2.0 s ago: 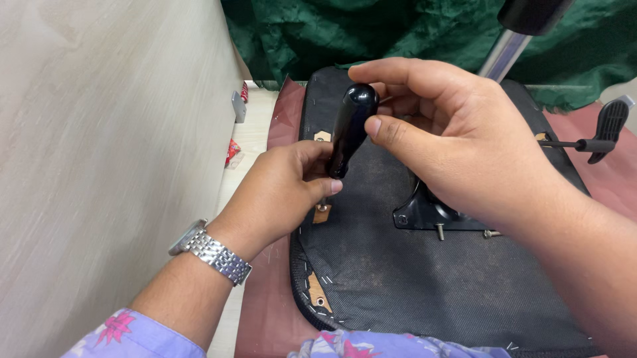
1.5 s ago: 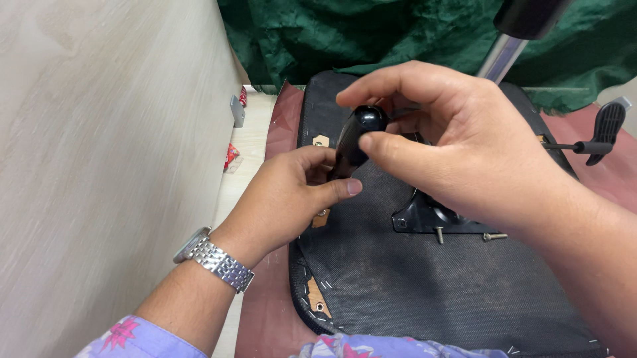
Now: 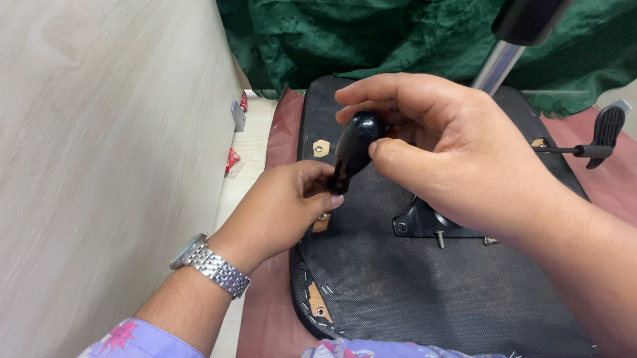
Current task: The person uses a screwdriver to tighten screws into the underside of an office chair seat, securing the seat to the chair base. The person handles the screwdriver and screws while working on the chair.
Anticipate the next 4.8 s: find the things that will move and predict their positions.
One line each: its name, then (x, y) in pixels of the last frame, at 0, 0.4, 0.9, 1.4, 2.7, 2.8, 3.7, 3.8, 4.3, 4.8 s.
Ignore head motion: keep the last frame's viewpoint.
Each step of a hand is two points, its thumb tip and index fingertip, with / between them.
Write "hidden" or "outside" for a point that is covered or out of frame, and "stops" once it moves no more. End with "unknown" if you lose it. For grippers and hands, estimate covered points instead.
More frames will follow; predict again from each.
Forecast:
left hand: (340, 202)/(338, 184) (353, 198)/(345, 155) (354, 203)/(345, 162) (356, 199)/(346, 173) (366, 201)/(360, 178) (355, 207)/(352, 192) (363, 206)/(355, 178) (362, 199)/(360, 181) (350, 206)/(346, 183) (359, 198)/(353, 184)
right hand: (384, 148)/(354, 101) (378, 153)/(343, 116) (366, 156)/(349, 106) (381, 153)/(351, 114) (360, 159)/(350, 118) (370, 165)/(346, 119) (358, 160)/(349, 119) (360, 168)/(338, 124) (375, 162)/(354, 105) (378, 163)/(351, 121)

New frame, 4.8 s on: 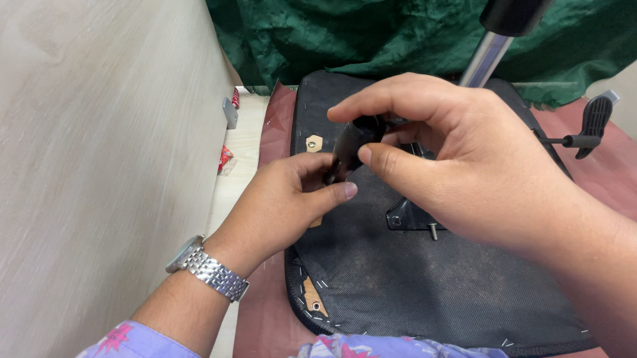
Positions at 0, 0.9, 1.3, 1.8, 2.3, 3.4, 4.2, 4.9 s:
black-handled screwdriver: (346, 156) (351, 153) (352, 154) (347, 151) (337, 152) (331, 157) (336, 158) (336, 153)
silver screw: hidden hidden (317, 212) hidden hidden (300, 214) (302, 213) hidden
left hand: (352, 194)/(347, 181) (341, 203)/(333, 162) (335, 194)/(329, 178) (349, 192)/(333, 156) (358, 186)/(341, 156) (350, 184)/(352, 147) (341, 184)/(342, 152) (348, 187)/(346, 155)
right hand: (370, 158)/(343, 115) (371, 148)/(351, 101) (380, 151)/(347, 105) (374, 149)/(341, 100) (345, 142)/(333, 98) (349, 150)/(329, 121) (341, 143)/(337, 103) (355, 151)/(335, 108)

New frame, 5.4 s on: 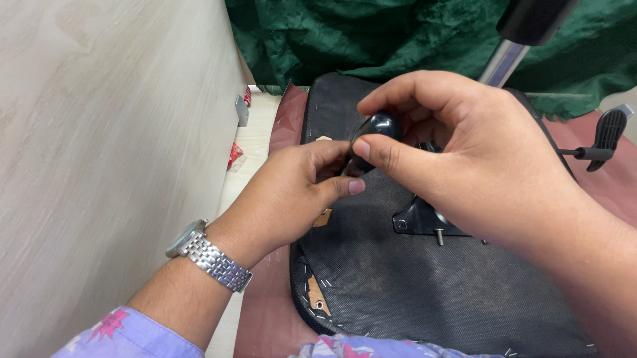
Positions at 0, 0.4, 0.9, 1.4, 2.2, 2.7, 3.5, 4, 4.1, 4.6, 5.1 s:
black-handled screwdriver: (360, 159) (360, 157) (367, 161) (383, 167) (374, 163) (388, 154) (380, 202) stops
left hand: (362, 187)/(363, 168) (366, 194)/(367, 179) (370, 199)/(371, 185) (368, 203)/(372, 174) (362, 198)/(370, 151) (319, 207)/(319, 187) (342, 213)/(324, 209) (334, 216)/(335, 204) (337, 216)/(330, 207) (337, 220)/(334, 207) (338, 200)/(315, 210)
right hand: (364, 150)/(361, 107) (377, 164)/(357, 112) (388, 169)/(356, 132) (414, 176)/(371, 141) (389, 169)/(375, 111) (405, 146)/(404, 106) (382, 257)/(376, 228) (382, 260)/(377, 219) (384, 259)/(379, 220) stops

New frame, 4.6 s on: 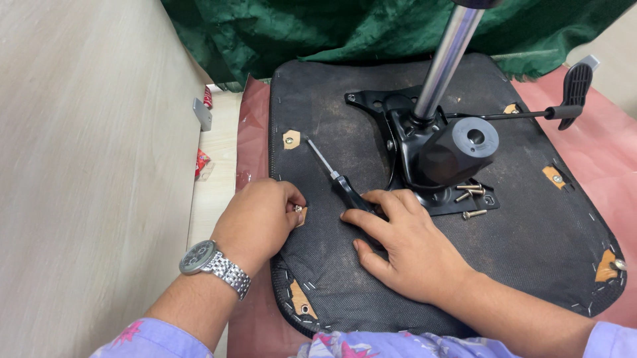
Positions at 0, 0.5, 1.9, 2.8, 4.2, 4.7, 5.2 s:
black-handled screwdriver: (347, 192) (347, 192) (346, 192) (346, 193) (315, 154) stops
silver screw: (299, 209) (300, 210) (296, 209) (296, 209) hidden (280, 215) (279, 210)
left hand: (306, 219)/(301, 206) (304, 199)/(283, 212) (299, 212)/(303, 198) (305, 217)/(289, 212) (309, 206)/(282, 219) (283, 214)/(289, 196) (293, 217)/(287, 197)
right hand: (359, 248)/(347, 216) (360, 247)/(347, 216) (361, 247)/(346, 217) (361, 248)/(347, 218) (335, 222)/(324, 199) (292, 214)/(292, 203) (293, 203)/(285, 197)

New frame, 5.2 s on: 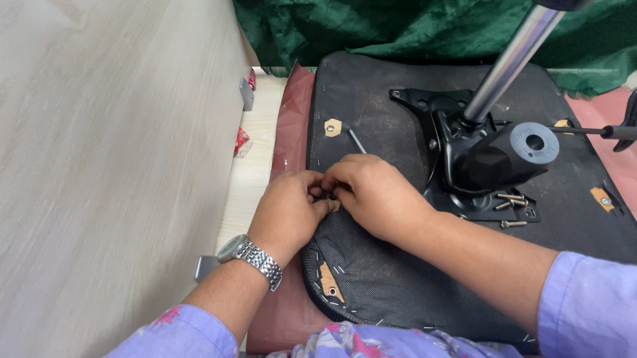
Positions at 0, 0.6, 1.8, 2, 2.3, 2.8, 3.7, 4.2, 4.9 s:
black-handled screwdriver: (359, 146) (359, 146) (390, 199) (385, 197) (387, 183) (389, 130) (351, 45) (352, 46) (353, 55)
silver screw: (329, 196) hidden hidden (438, 199) stops
left hand: (332, 206)/(327, 187) (346, 203)/(344, 198) (381, 201)/(388, 184) (360, 197)/(388, 180) (361, 192)/(383, 150) (354, 163)/(365, 108) (360, 70)/(363, 30) (366, 67)/(358, 44) (361, 82)/(364, 56)
right hand: (335, 193)/(328, 186) (450, 219)/(443, 209) (399, 249)/(403, 217) (402, 259)/(390, 213) (413, 219)/(401, 185) (423, 137)/(416, 112) (371, 10)/outside (373, 21)/outside (377, 38)/(366, 15)

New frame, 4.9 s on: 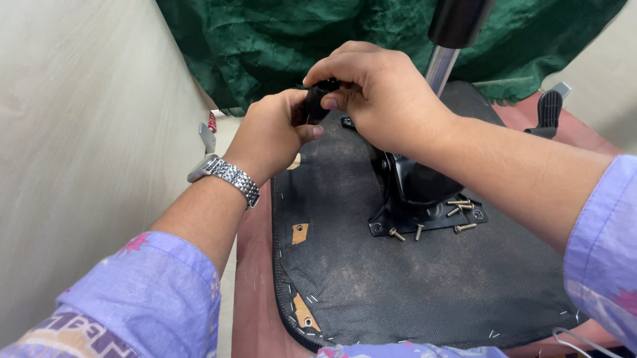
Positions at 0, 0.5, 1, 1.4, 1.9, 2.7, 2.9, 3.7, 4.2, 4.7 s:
black-handled screwdriver: (313, 107) (310, 111) (309, 110) (309, 105) (306, 110) (314, 106) (314, 104) (314, 111) (300, 109) (299, 103)
left hand: (321, 131)/(321, 108) (323, 134)/(309, 123) (320, 137)/(317, 115) (318, 136)/(315, 124) (320, 140)/(314, 131) (313, 141)/(316, 122) (313, 139)/(316, 123) (289, 126)/(308, 111) (302, 135)/(306, 121) (304, 132)/(304, 112)
right hand: (325, 98)/(312, 81) (333, 96)/(303, 97) (312, 106)/(306, 95) (312, 109)/(314, 79) (316, 117)/(306, 86) (326, 105)/(309, 88) (326, 104)/(305, 90) (319, 104)/(313, 71) (325, 98)/(276, 76) (300, 88)/(287, 60)

